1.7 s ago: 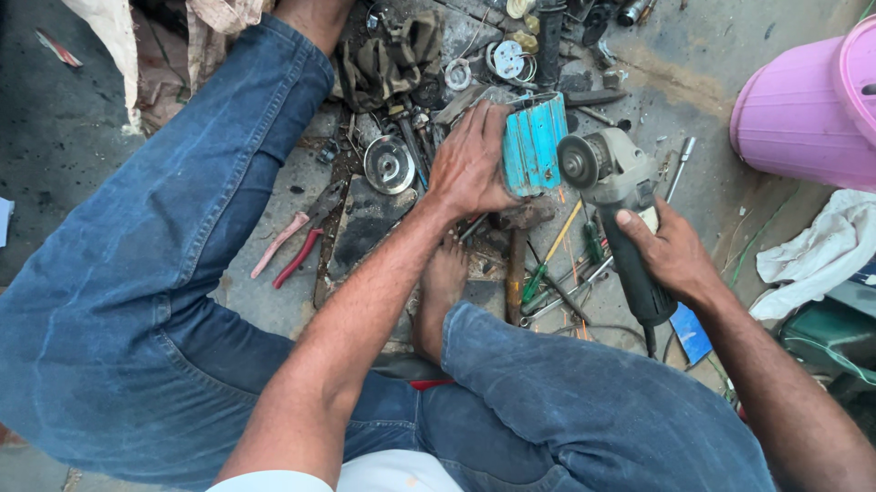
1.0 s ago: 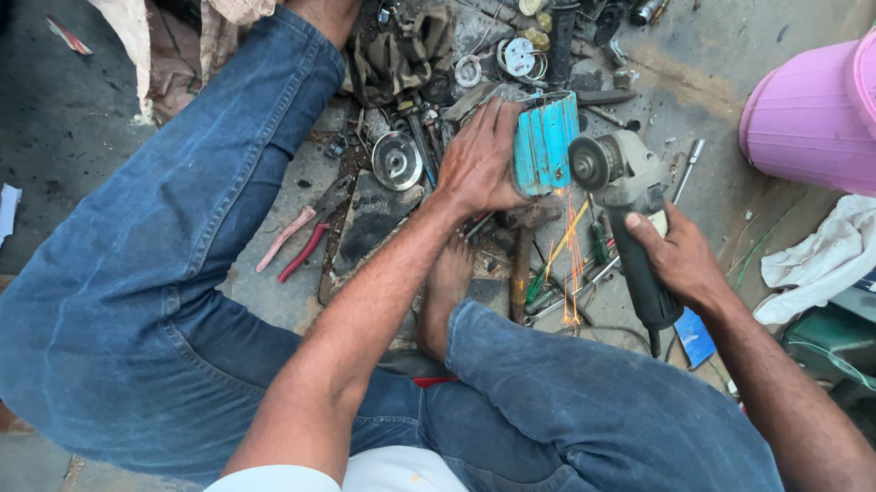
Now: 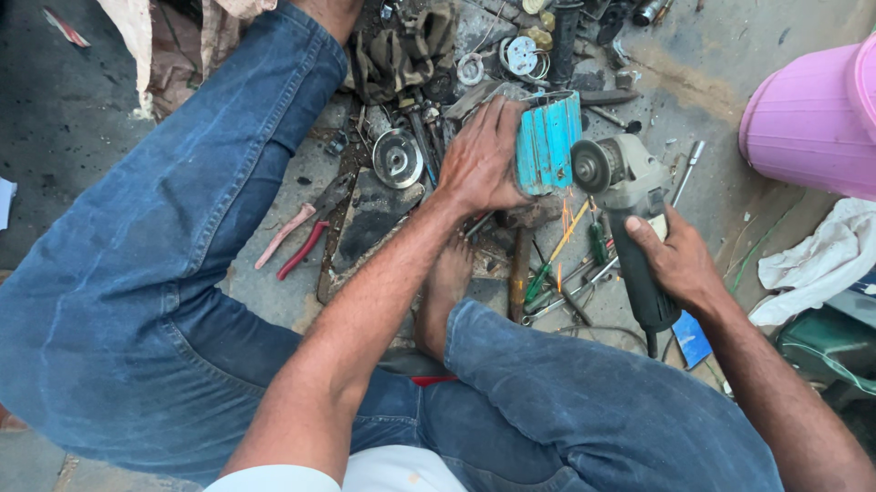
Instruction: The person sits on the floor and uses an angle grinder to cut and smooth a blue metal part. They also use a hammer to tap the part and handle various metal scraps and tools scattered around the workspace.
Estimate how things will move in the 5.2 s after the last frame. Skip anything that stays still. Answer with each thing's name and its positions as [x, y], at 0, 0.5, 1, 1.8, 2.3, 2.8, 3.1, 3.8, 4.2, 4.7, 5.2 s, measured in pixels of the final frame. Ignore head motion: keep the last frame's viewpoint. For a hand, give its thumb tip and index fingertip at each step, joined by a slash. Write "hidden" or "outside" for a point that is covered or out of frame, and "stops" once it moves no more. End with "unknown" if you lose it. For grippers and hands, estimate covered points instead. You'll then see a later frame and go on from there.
blue finned metal motor housing: [546, 144] [548, 145] [547, 146] [546, 148] [543, 147] [541, 143] [546, 144] [540, 131] [558, 125] [480, 116] [516, 130]
angle grinder: [638, 224] [631, 256] [633, 280] [623, 199] [621, 195] [623, 223] [625, 272] [627, 290] [619, 294] [603, 280] [594, 278]
left hand: [545, 192]/[521, 106] [538, 188]/[516, 109] [535, 189]/[518, 106] [533, 191]/[519, 106] [528, 191]/[519, 110] [526, 187]/[516, 107] [530, 187]/[521, 106] [522, 182]/[504, 90] [525, 175]/[543, 64] [524, 171]/[566, 93] [476, 199]/[487, 71]
right hand: [631, 221]/[640, 208] [625, 250]/[634, 236] [637, 278]/[638, 267] [617, 196]/[648, 176] [618, 195]/[647, 176] [613, 221]/[634, 202] [631, 267]/[630, 249] [643, 297]/[617, 293] [633, 301]/[607, 295] [614, 299]/[592, 296] [606, 293]/[591, 286]

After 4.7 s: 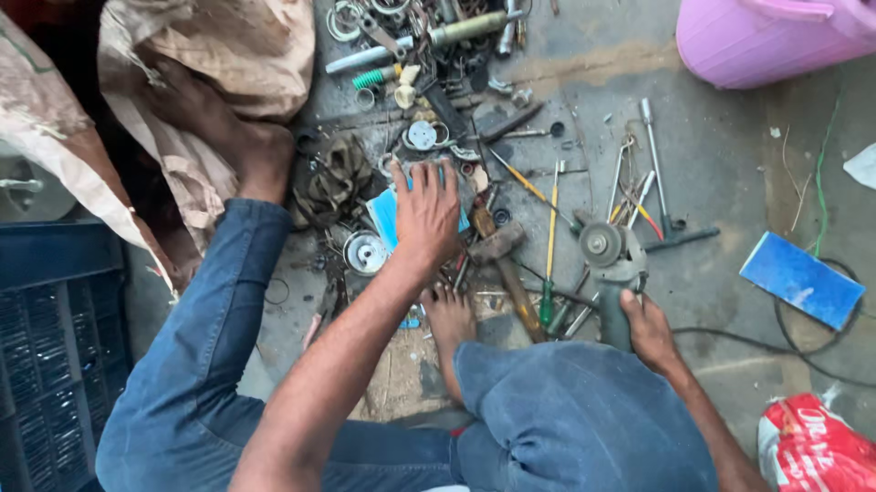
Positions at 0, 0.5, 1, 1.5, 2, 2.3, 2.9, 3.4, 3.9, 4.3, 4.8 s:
blue finned metal motor housing: [394, 213] [427, 209] [433, 210] [433, 201] [432, 206] [433, 202] [431, 205] [436, 212] stops
angle grinder: [616, 287] [607, 289] [614, 292] [612, 278] [604, 253] [571, 225] [516, 193] [508, 191] [515, 196] [507, 193] [516, 194]
left hand: [456, 233]/[446, 167] [424, 272]/[382, 183] [420, 248]/[394, 181] [436, 258]/[389, 176] [431, 250]/[378, 183] [435, 251]/[385, 191] [437, 249]/[389, 194] [445, 254]/[394, 196] stops
right hand: [630, 302]/[619, 306] [620, 299]/[615, 297] [625, 305]/[615, 307] [620, 293]/[611, 294] [613, 259]/[613, 253] [565, 225]/[574, 208] [500, 195]/[531, 170] [490, 192]/[528, 166] [498, 202]/[541, 166] [486, 201]/[529, 169] [494, 202]/[543, 164]

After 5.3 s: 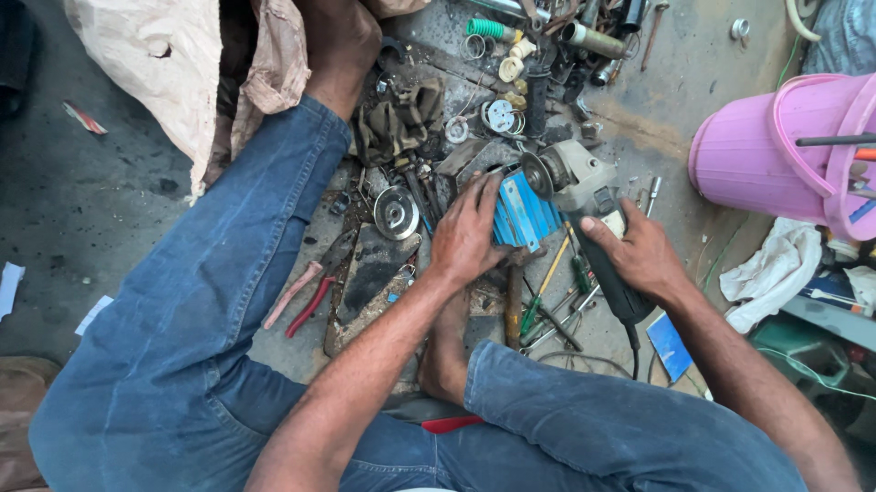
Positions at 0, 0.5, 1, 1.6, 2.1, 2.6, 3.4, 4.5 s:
angle grinder: [600, 221] [600, 223] [600, 221] [600, 220] [599, 220] [599, 225] [602, 231] [602, 240]
right hand: [586, 224]/[625, 202] [587, 227]/[615, 214] [586, 224]/[625, 205] [581, 221]/[614, 220] [582, 224]/[612, 224] [583, 228]/[623, 214] [587, 235]/[620, 228] [588, 243]/[618, 235]

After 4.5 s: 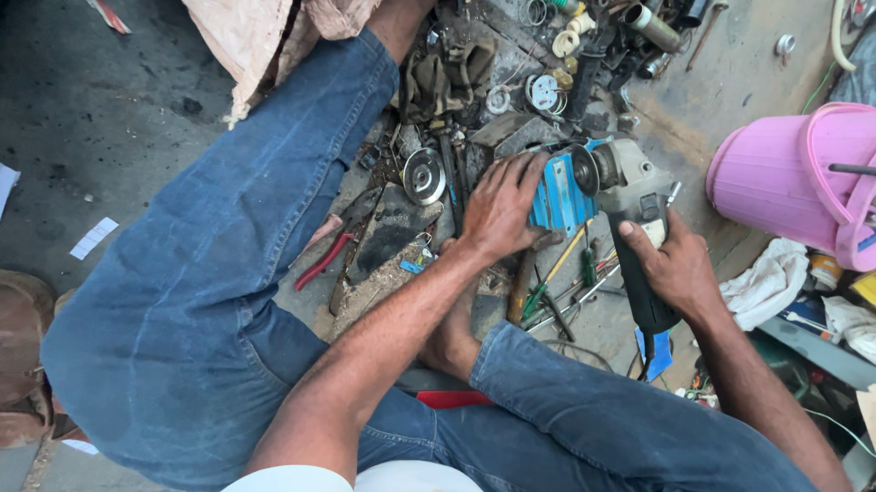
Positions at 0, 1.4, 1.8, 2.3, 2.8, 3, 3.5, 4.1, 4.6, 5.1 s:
blue finned metal motor housing: [564, 190] [566, 187] [566, 185] [566, 185] [572, 173] [575, 166] stops
angle grinder: [635, 224] [639, 234] [639, 231] [640, 238] [662, 249] [656, 234] [624, 213] [623, 217] [622, 210] [626, 207]
left hand: [545, 233]/[541, 151] [540, 231]/[543, 149] [540, 229]/[545, 149] [544, 231]/[542, 146] [539, 219]/[538, 137] [553, 216]/[544, 130] [546, 213]/[555, 132] stops
right hand: [624, 226]/[649, 220] [630, 234]/[648, 233] [630, 234]/[650, 237] [630, 239]/[649, 239] [664, 251]/[671, 233] [654, 232]/[659, 214] [627, 216]/[643, 199] [627, 220]/[636, 202] [627, 213]/[635, 200] [625, 211]/[646, 190]

